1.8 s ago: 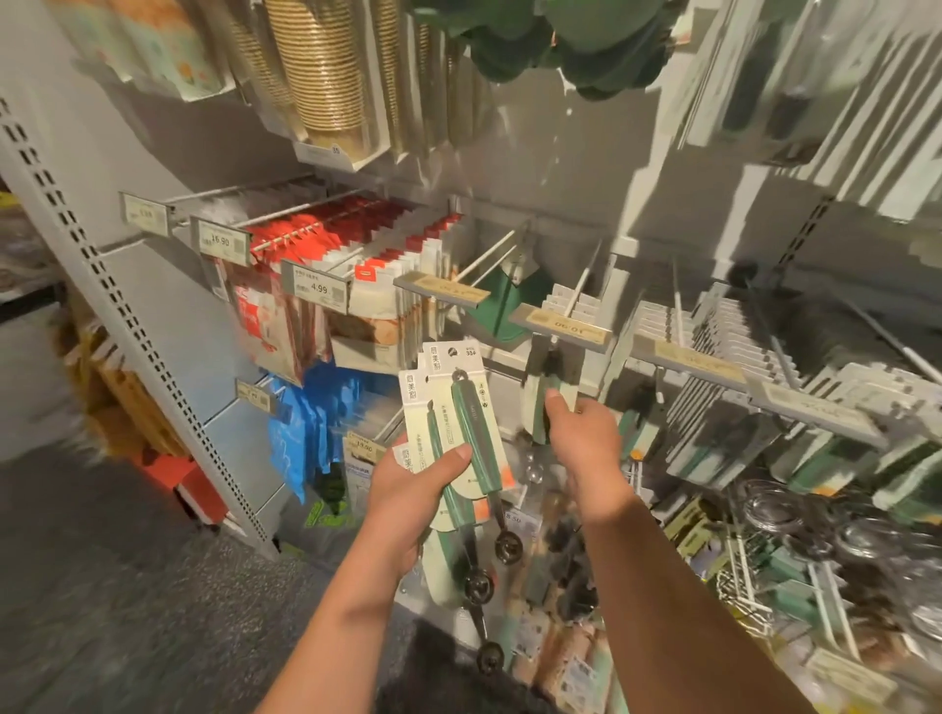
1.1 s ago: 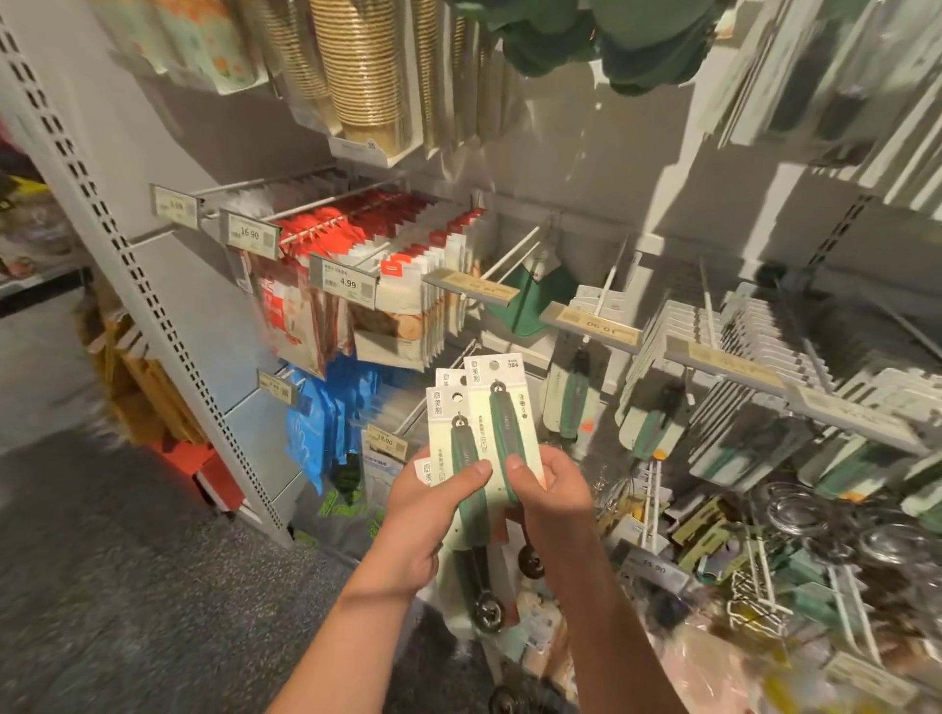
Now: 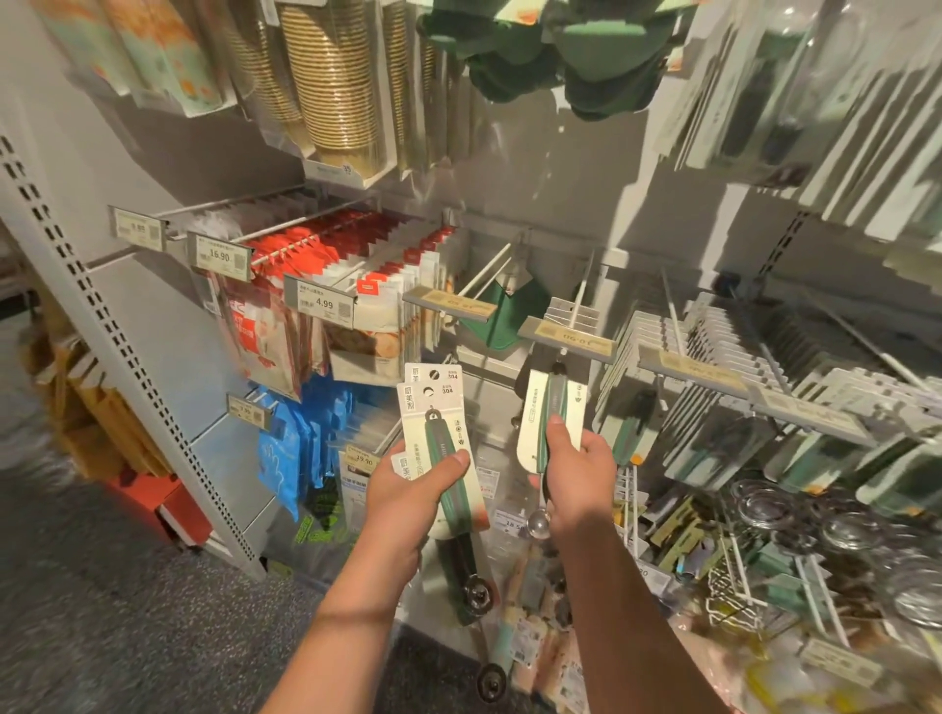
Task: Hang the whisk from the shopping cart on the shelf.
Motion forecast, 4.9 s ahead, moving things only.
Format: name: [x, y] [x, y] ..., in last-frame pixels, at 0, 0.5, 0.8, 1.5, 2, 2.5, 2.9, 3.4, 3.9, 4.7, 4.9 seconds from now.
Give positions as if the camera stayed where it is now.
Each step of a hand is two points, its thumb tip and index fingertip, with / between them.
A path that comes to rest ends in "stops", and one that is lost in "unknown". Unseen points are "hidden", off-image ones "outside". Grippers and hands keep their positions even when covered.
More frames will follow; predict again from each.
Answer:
green-handled melon baller on card: [552, 424] [547, 398] [547, 398] [547, 398] hidden hidden hidden hidden hidden hidden hidden
green-handled melon baller on card: [445, 465] [447, 463] [455, 467] [508, 466] [546, 460] [553, 441] [559, 425] [543, 401] [543, 401] hidden hidden
green-handled melon baller on card: [458, 562] [463, 562] [475, 569] [476, 568] [476, 532] [468, 517] [469, 511] [475, 522] [506, 508] [541, 434] [543, 437]
green-handled melon baller on card: hidden hidden hidden [442, 433] [440, 438] [426, 416] [423, 411] [426, 430] [448, 465] [455, 457] [455, 454]
left hand: [464, 457]/[448, 440] [464, 455]/[451, 437] [459, 450]/[459, 444] [463, 475]/[462, 455] [450, 459]/[447, 465] [447, 448]/[446, 454] [447, 448]/[448, 451] [450, 453]/[450, 457] [445, 461]/[456, 465] [455, 469]/[457, 460] [453, 463]/[458, 455]
right hand: [557, 417]/[563, 427] [504, 442]/[500, 455] [460, 486]/[466, 495] [517, 489]/[502, 472] [553, 478]/[555, 468] [556, 456]/[568, 453] [559, 435]/[573, 434] [489, 495]/[474, 521] [502, 512]/[500, 508] [545, 420]/[558, 413] [549, 430]/[562, 429]

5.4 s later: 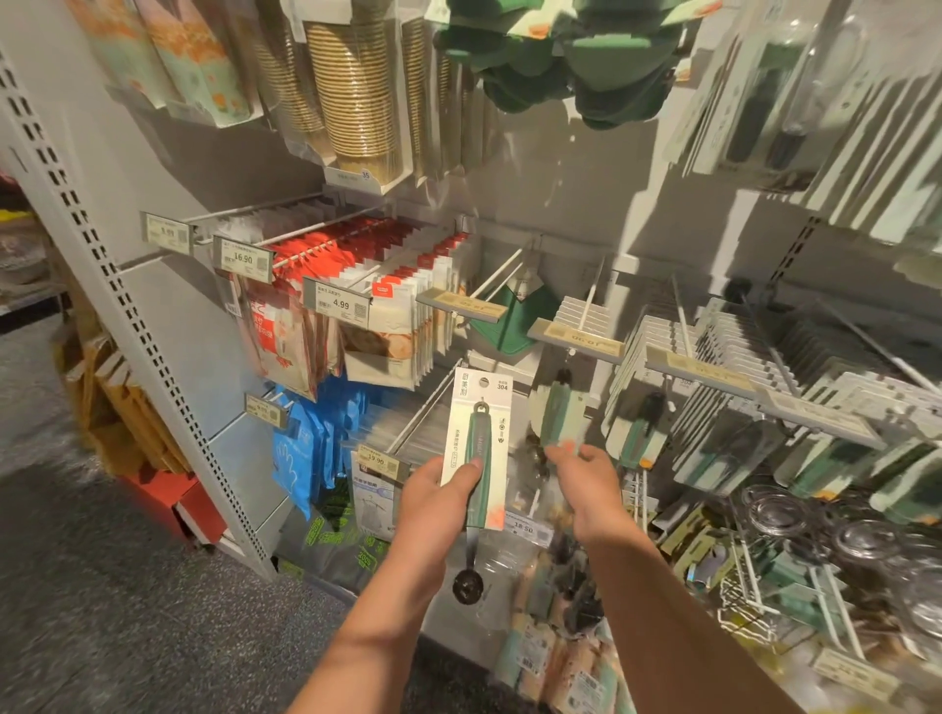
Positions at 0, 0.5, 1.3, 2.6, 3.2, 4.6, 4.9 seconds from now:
green-handled melon baller on card: [478, 456] [490, 460] [549, 442] [564, 420] hidden hidden hidden
left hand: [477, 462]/[484, 460] [484, 470]/[483, 466] [477, 464]/[493, 462] [608, 642]/[609, 672] outside outside outside
right hand: [553, 439]/[573, 439] [517, 451]/[499, 456] [557, 442]/[550, 446] outside outside outside outside

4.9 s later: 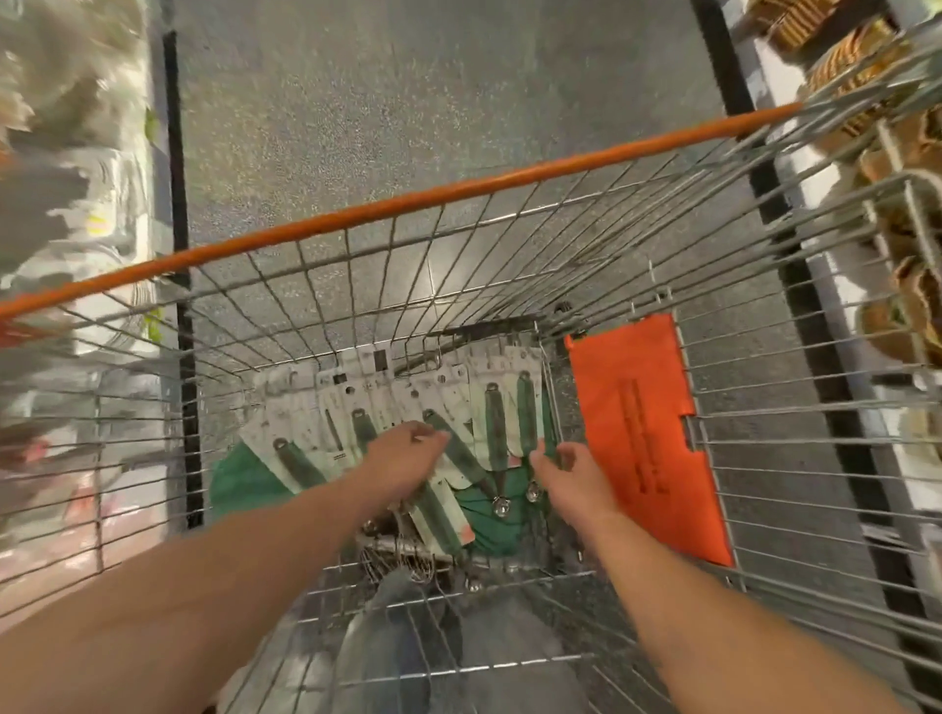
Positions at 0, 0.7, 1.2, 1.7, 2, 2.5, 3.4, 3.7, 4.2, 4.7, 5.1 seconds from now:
green-handled melon baller on card: [525, 409] [516, 413] [482, 419] [482, 417] [490, 416] [540, 424] [361, 584] outside hidden hidden hidden
green-handled melon baller on card: [437, 518] [437, 518] [437, 518] [439, 506] [442, 494] [436, 451] [295, 550] outside hidden hidden hidden
green-handled melon baller on card: [495, 424] [495, 424] [453, 425] [452, 421] [454, 424] [487, 437] hidden hidden hidden hidden hidden
left hand: [448, 426]/[435, 427] [465, 418]/[413, 405] [409, 456]/[424, 463] [442, 485]/[423, 465] [449, 494]/[410, 461] [441, 454]/[424, 456] [216, 527]/[278, 453] outside/[19, 493] unknown
right hand: [538, 452]/[556, 444] [497, 446]/[522, 441] [467, 444]/[502, 432] [454, 449]/[503, 434] [467, 450]/[505, 429] [487, 460]/[528, 435] [324, 649]/[353, 562] outside/[153, 557] unknown

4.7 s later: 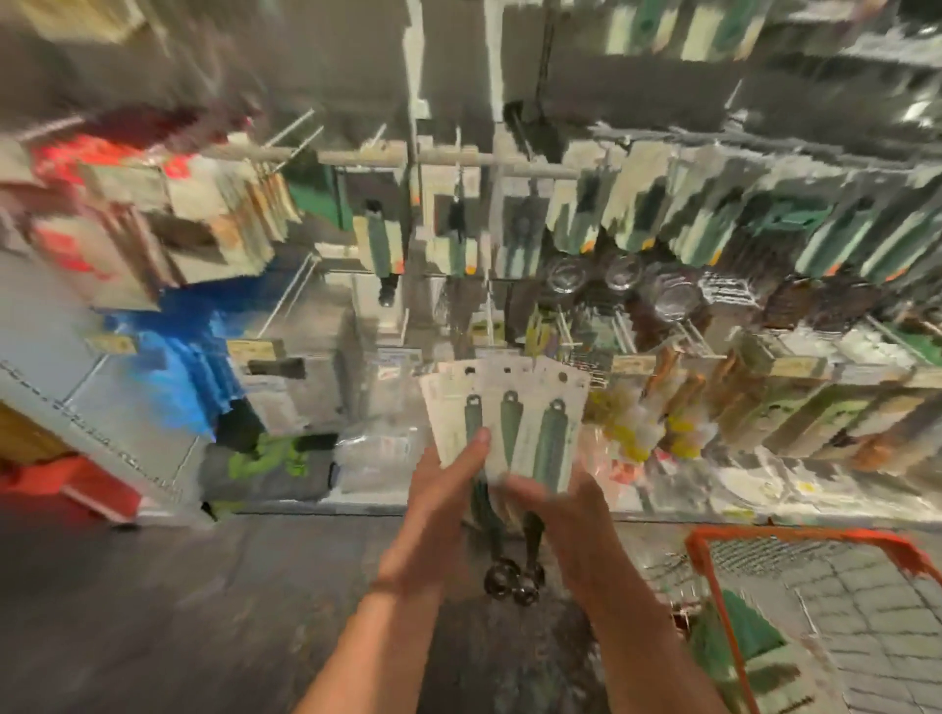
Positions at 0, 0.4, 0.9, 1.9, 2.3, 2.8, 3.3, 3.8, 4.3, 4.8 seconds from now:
green-handled melon baller on card: [551, 445] [311, 368] [317, 253] [340, 200] [335, 178] [335, 178] [335, 178] hidden hidden hidden
green-handled melon baller on card: [509, 427] [333, 384] [316, 301] [315, 239] [317, 238] [335, 265] [350, 271] [362, 237] [364, 225] [356, 216]
green-handled melon baller on card: [473, 431] [295, 379] [274, 299] [276, 237] [278, 237] [294, 263] [295, 274] [295, 268] [285, 261] [280, 266]
left hand: [495, 433]/[488, 424] [319, 368]/[322, 362] [317, 307]/[306, 302] [315, 253]/[299, 246] [315, 254]/[304, 246] [328, 279]/[325, 272] [319, 279]/[322, 272] [312, 273]/[317, 265] [303, 267]/[306, 262] [298, 272]/[299, 270]
right hand: [505, 485]/[507, 448] [348, 405]/[362, 380] [350, 319]/[361, 305] [375, 216]/[400, 231] [374, 240]/[399, 253] [362, 271]/[352, 281] [356, 274]/[359, 279] [377, 231]/[393, 230] [377, 217]/[389, 234] [371, 268]/[383, 288]

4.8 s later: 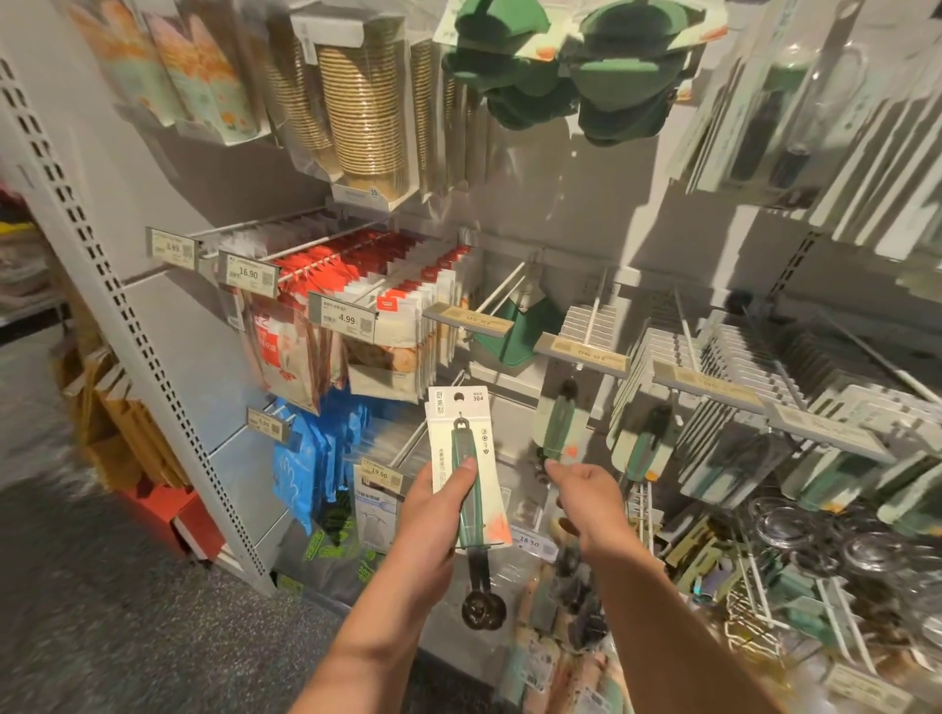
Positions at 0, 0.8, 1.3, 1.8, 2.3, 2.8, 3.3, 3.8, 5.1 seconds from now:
green-handled melon baller on card: [467, 476] [505, 510] [557, 488] [567, 445] [562, 425] [562, 425] [562, 425] hidden hidden
green-handled melon baller on card: hidden [467, 483] [474, 507] [477, 486] [468, 480] [491, 489] [530, 487] [564, 449] [566, 415]
left hand: [473, 460]/[472, 450] [486, 486]/[493, 478] [477, 492]/[483, 474] [479, 475]/[484, 459] [473, 473]/[474, 460] [493, 479]/[492, 474] [501, 488]/[517, 472] [502, 478]/[501, 462] [563, 578]/[571, 585]
right hand: [546, 458]/[551, 484] [519, 510]/[508, 519] [558, 455]/[559, 446] [568, 416]/[569, 420] [554, 433]/[560, 451] [529, 474]/[518, 479] [531, 492]/[532, 491] [570, 443]/[570, 445] [640, 597]/[625, 630]

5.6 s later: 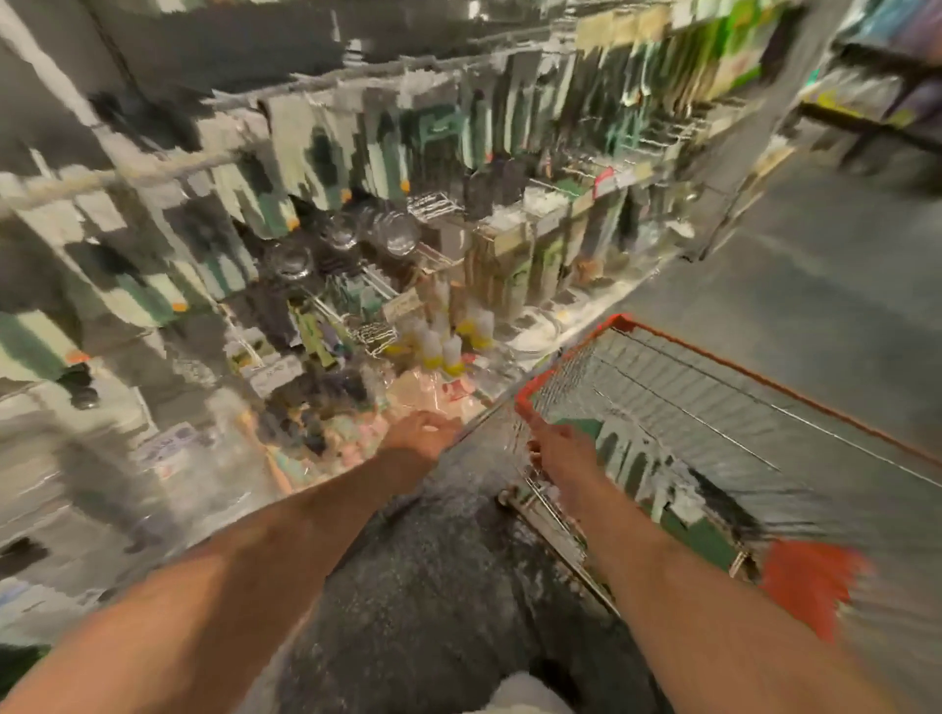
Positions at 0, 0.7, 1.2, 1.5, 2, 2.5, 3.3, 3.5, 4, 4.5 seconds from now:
green-handled whisk on card: hidden [618, 445] [618, 445] [618, 445] [611, 452] [606, 444] [609, 443] [615, 447] [647, 446] [622, 440]
green-handled whisk on card: hidden [636, 477] [636, 477] [636, 477] [639, 473] [628, 476] [660, 495] [667, 496] hidden hidden
left hand: [458, 419]/[454, 434] [681, 444]/[661, 453] [624, 451]/[611, 462] [622, 450]/[603, 450] [617, 463]/[593, 453] [616, 448]/[602, 450] [612, 450]/[609, 443] [620, 452]/[613, 447] [671, 446]/[639, 457] [644, 443]/[613, 448]
right hand: [529, 414]/[527, 435] [746, 494]/[733, 517] [700, 504]/[694, 519] [679, 494]/[675, 510] [634, 476]/[646, 489] [621, 481]/[635, 495] [650, 502]/[653, 502] [657, 507]/[658, 501] [649, 461]/[641, 462] [642, 471]/[664, 500]

